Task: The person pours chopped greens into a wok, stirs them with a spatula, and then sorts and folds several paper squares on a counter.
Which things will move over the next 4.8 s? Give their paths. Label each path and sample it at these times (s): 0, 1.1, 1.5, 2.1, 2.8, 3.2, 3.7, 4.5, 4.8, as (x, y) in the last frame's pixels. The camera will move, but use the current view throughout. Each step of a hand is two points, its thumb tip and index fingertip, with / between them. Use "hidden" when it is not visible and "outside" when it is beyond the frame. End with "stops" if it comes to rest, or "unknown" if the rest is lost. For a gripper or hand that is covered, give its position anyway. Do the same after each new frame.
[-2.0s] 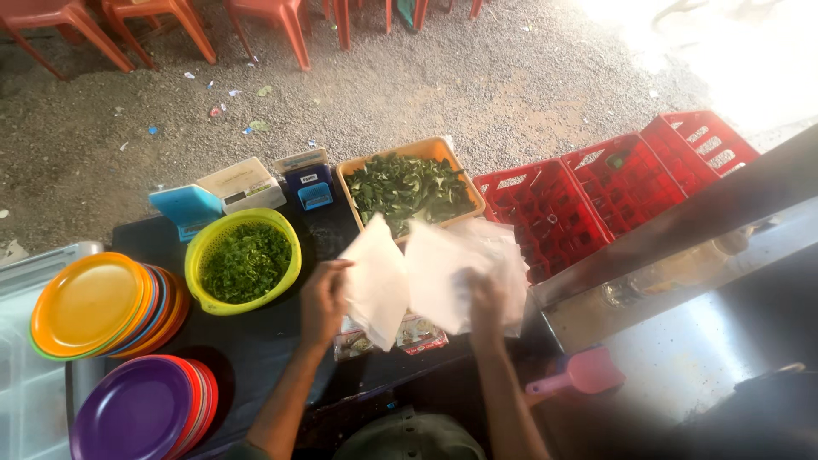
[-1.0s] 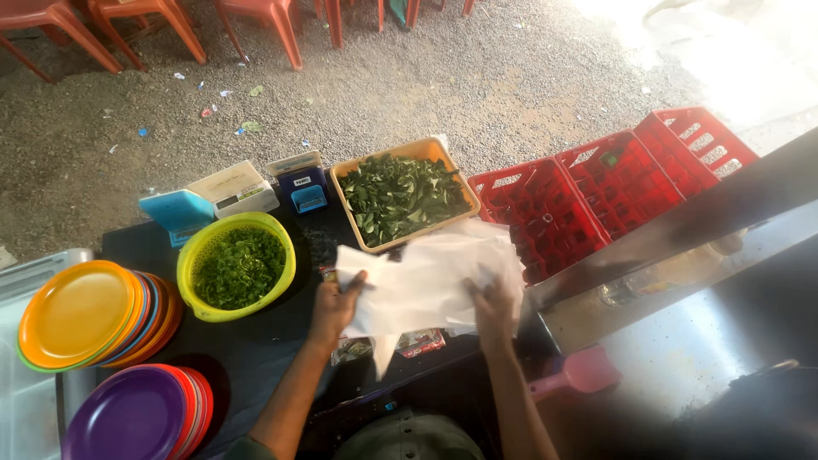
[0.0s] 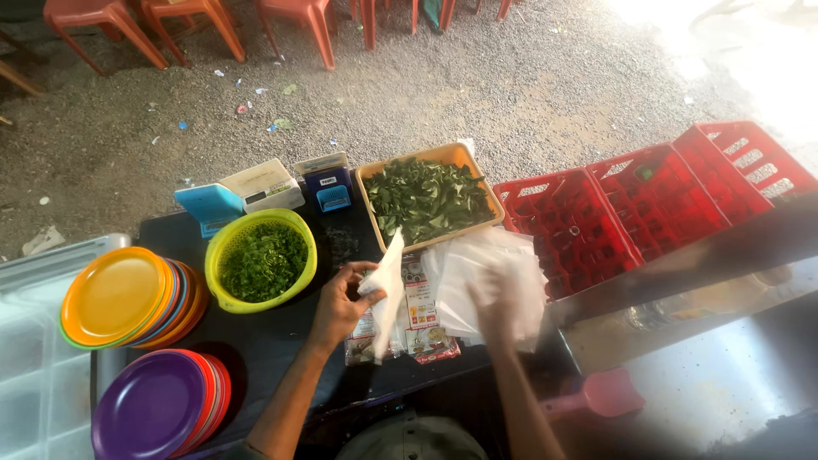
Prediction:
bunch of folded white paper sheets: (385, 291) (401, 313) (402, 331) (354, 272) (384, 278) (412, 293) (423, 282) (374, 274) (374, 274)
long white paper sheet: hidden hidden hidden hidden hidden hidden (499, 305) (497, 291) (500, 285)
left hand: (386, 295)/(379, 272) (385, 286)/(393, 279) (409, 284)/(409, 282) (342, 250)/(338, 253) (366, 254)/(363, 254) (414, 269)/(407, 268) (364, 266)/(365, 258) (509, 318)/(500, 311) (488, 303)/(488, 305)
right hand: (470, 287)/(494, 265) (411, 289)/(413, 286) (416, 297)/(425, 301) (496, 271)/(525, 262) (510, 274)/(506, 273) (425, 300)/(436, 275) (536, 294)/(524, 292) (501, 325)/(513, 314) (541, 313)/(525, 313)

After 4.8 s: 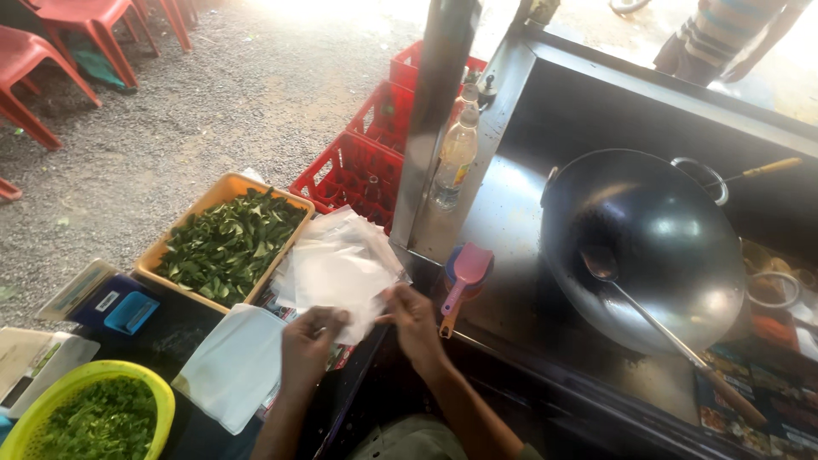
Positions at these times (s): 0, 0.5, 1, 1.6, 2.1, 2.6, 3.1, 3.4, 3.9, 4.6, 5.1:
stack of white paper squares: (339, 258) (339, 258) (339, 258) (339, 258) (339, 258) (339, 258) (339, 258) (339, 258) (339, 258) (339, 258) (334, 290)
long white paper sheet: (343, 291) (365, 311) (324, 342) (307, 362) (243, 365) (311, 364) (320, 354) (314, 348) (307, 337) (331, 291) hidden
left hand: (342, 314)/(345, 314) (253, 333)/(257, 319) (248, 335)/(249, 332) (312, 333)/(305, 328) (219, 305)/(232, 304) (240, 294)/(272, 317) (267, 330)/(313, 308) (257, 335)/(295, 308) (230, 337)/(283, 300) (268, 326)/(272, 318) (332, 301)/(293, 303)
right hand: (388, 291)/(377, 300) (461, 287)/(455, 278) (346, 316)/(344, 310) (323, 327)/(324, 319) (357, 303)/(350, 312) (308, 309)/(293, 327) (308, 288)/(285, 303) (306, 319)/(296, 292) (339, 315)/(334, 296) (355, 295)/(361, 271) (359, 265)/(377, 249)

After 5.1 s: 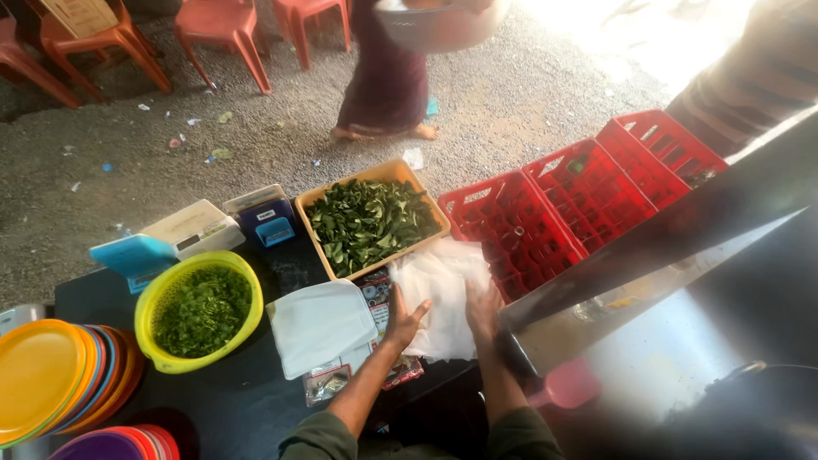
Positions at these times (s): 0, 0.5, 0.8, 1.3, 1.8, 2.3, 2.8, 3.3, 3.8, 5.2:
bunch of folded white paper sheets: (321, 326) (321, 326) (303, 334) (269, 355) (240, 339) (120, 405) (227, 438) (227, 438) (227, 438) (232, 380)
stack of white paper squares: (441, 296) (443, 295) (410, 312) stops
left hand: (428, 301)/(394, 281) (424, 305)/(396, 270) (344, 356)/(339, 330) (333, 370)/(331, 357) (329, 322)/(329, 318) (254, 316)/(236, 299) (293, 314)/(288, 304) (287, 297)/(282, 305) (340, 321)/(335, 311) (291, 309)/(286, 288)
right hand: (468, 282)/(491, 277) (469, 284)/(500, 273) (457, 286)/(493, 269) (360, 328)/(364, 323) (338, 324)/(348, 311) (389, 302)/(392, 296) (388, 298)/(381, 294) (465, 308)/(464, 306) (412, 310)/(415, 302) (392, 316)/(384, 311)

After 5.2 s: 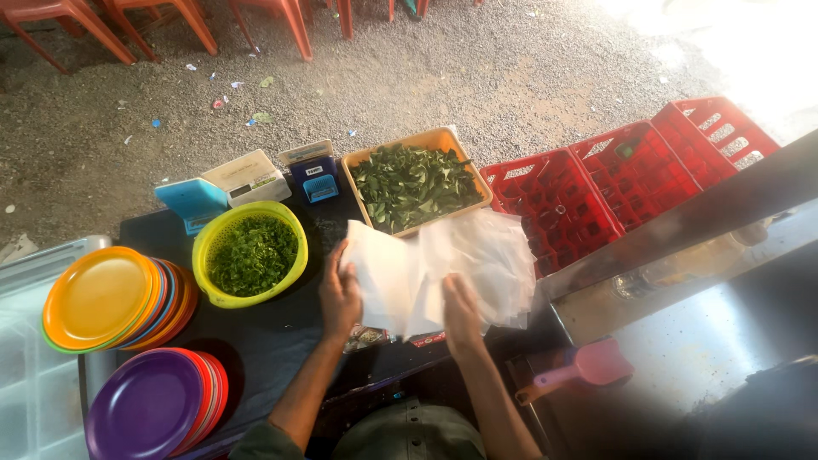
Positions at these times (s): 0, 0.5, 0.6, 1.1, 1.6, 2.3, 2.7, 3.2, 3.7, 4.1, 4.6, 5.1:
bunch of folded white paper sheets: (381, 279) (411, 295) (413, 294) (387, 284) (388, 300) (367, 303) (381, 312) (397, 289) (417, 293) (415, 302) (388, 289) (374, 287)
left hand: (353, 269)/(349, 250) (395, 289)/(397, 290) (395, 289)/(392, 293) (375, 277)/(371, 280) (382, 289)/(373, 294) (378, 292)/(368, 276) (403, 292)/(370, 274) (391, 285)/(403, 286) (409, 290)/(411, 295) (406, 294)/(401, 291) (375, 274)/(371, 283) (367, 285)/(371, 280)
right hand: (446, 282)/(438, 277) (472, 284)/(453, 279) (479, 285)/(457, 280) (485, 273)/(490, 266) (411, 293)/(411, 269) (485, 270)/(512, 252) (399, 307)/(401, 290) (465, 277)/(451, 263) (467, 286)/(450, 276) (455, 290)/(460, 274) (504, 271)/(503, 268) (454, 268)/(463, 253)

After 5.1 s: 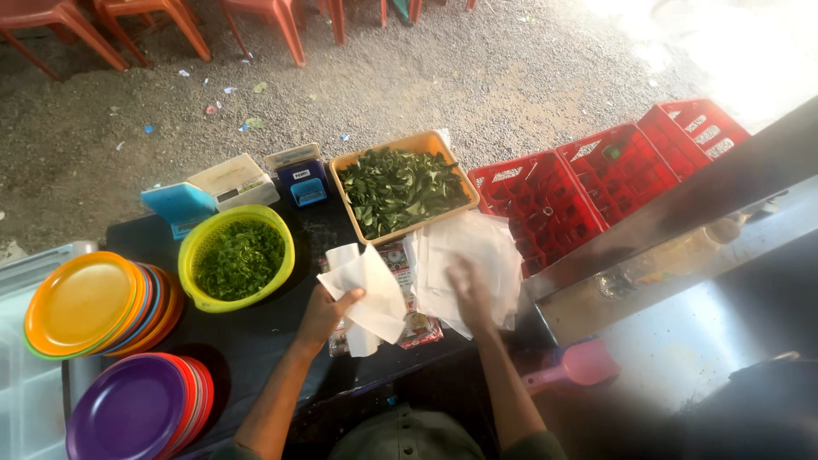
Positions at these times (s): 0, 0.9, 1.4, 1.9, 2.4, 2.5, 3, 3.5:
bunch of folded white paper sheets: (366, 295) (375, 310) (363, 308) (376, 309) (415, 310) (413, 298) (440, 265) hidden
stack of white paper squares: (464, 270) (464, 270) (464, 270) (464, 270) (464, 270) (464, 270) (455, 265) (491, 269)
left hand: (361, 292)/(366, 287) (382, 302)/(365, 263) (355, 283)/(328, 254) (381, 294)/(382, 285) (399, 285)/(408, 282) (401, 276)/(407, 271) (447, 293)/(409, 263) (468, 301)/(433, 263)
right hand: (449, 272)/(457, 256) (395, 307)/(382, 297) (466, 272)/(472, 262) (413, 296)/(406, 276) (446, 306)/(429, 273) (440, 293)/(444, 269) (462, 273)/(495, 260) (473, 321)/(508, 300)

